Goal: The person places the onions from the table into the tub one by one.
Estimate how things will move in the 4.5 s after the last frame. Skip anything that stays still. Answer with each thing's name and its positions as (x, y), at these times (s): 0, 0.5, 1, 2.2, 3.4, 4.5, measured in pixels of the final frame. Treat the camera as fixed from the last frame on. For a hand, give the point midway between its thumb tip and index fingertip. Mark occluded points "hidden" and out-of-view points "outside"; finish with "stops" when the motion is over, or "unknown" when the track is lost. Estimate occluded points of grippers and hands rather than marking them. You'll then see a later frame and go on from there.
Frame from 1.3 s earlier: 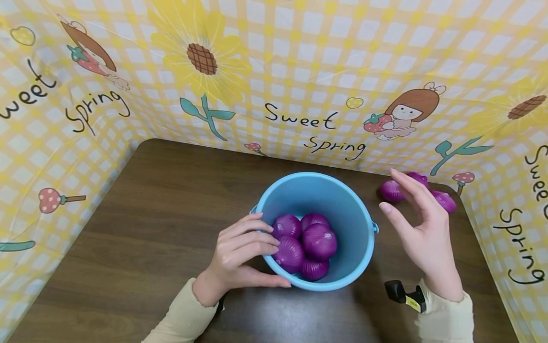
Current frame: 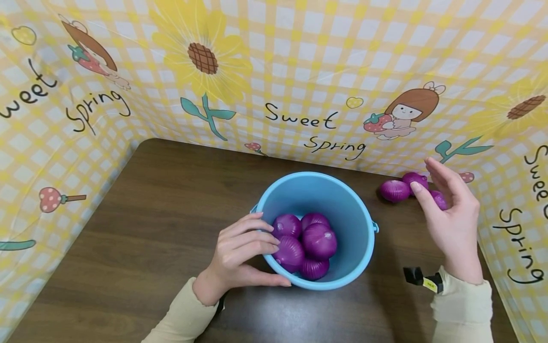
right hand: (410, 173) (415, 167) (412, 165) (393, 182) (383, 185) (383, 184)

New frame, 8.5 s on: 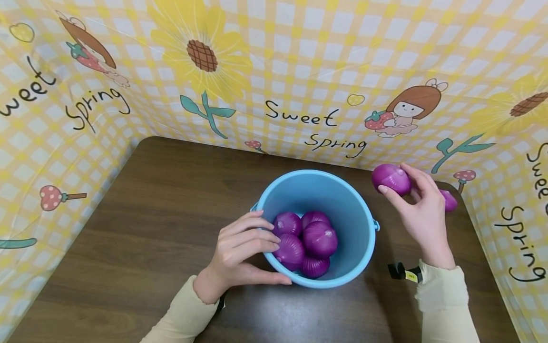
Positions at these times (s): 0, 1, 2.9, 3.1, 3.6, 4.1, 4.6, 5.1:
purple onion: (391, 180) (394, 180) (373, 192) (366, 195) (354, 199) (339, 205) (332, 208) (327, 210)
right hand: (380, 175) (381, 178) (360, 190) (355, 192) (344, 198) (330, 205) (320, 209) (315, 210)

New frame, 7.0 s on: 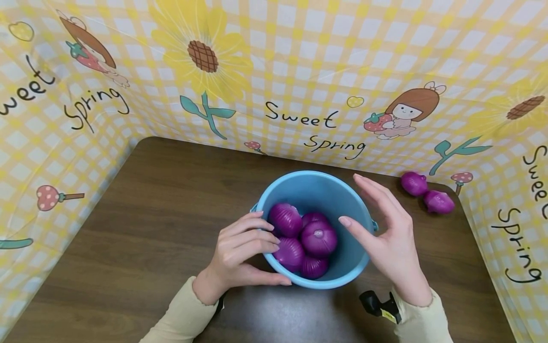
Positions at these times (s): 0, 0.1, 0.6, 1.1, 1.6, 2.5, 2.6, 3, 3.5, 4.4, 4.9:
right hand: (339, 200) (340, 200) (348, 198) (359, 195) (375, 188) (408, 179) (410, 178) (424, 176) (430, 168) (438, 168) (444, 169)

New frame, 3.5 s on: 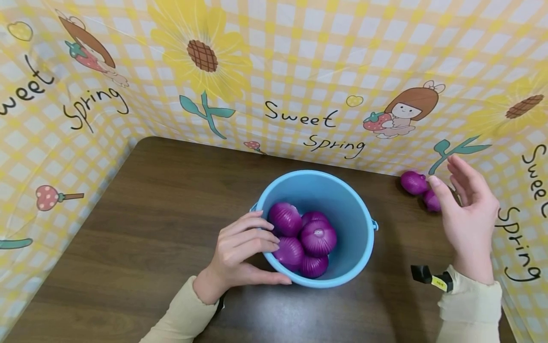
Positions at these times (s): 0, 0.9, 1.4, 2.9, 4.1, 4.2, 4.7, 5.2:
right hand: (430, 167) (438, 167) (443, 168) (435, 192) (434, 201) stops

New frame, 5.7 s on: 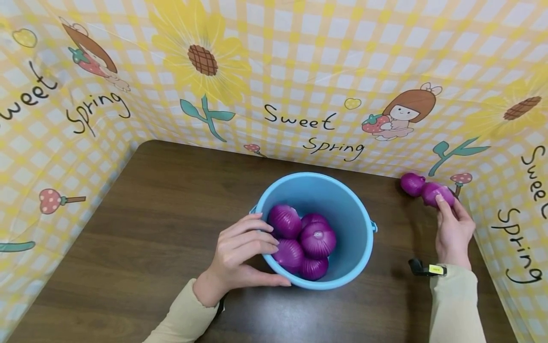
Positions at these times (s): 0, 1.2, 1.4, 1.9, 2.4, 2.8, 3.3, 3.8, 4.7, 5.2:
purple onion: (438, 195) (388, 190) (379, 193) (396, 190) (403, 185) (408, 185) (413, 182) (415, 177) (414, 177) (405, 181)
right hand: (430, 192) (374, 186) (364, 187) (381, 183) (387, 179) (399, 175) (407, 171) (412, 167) (410, 168) (401, 174)

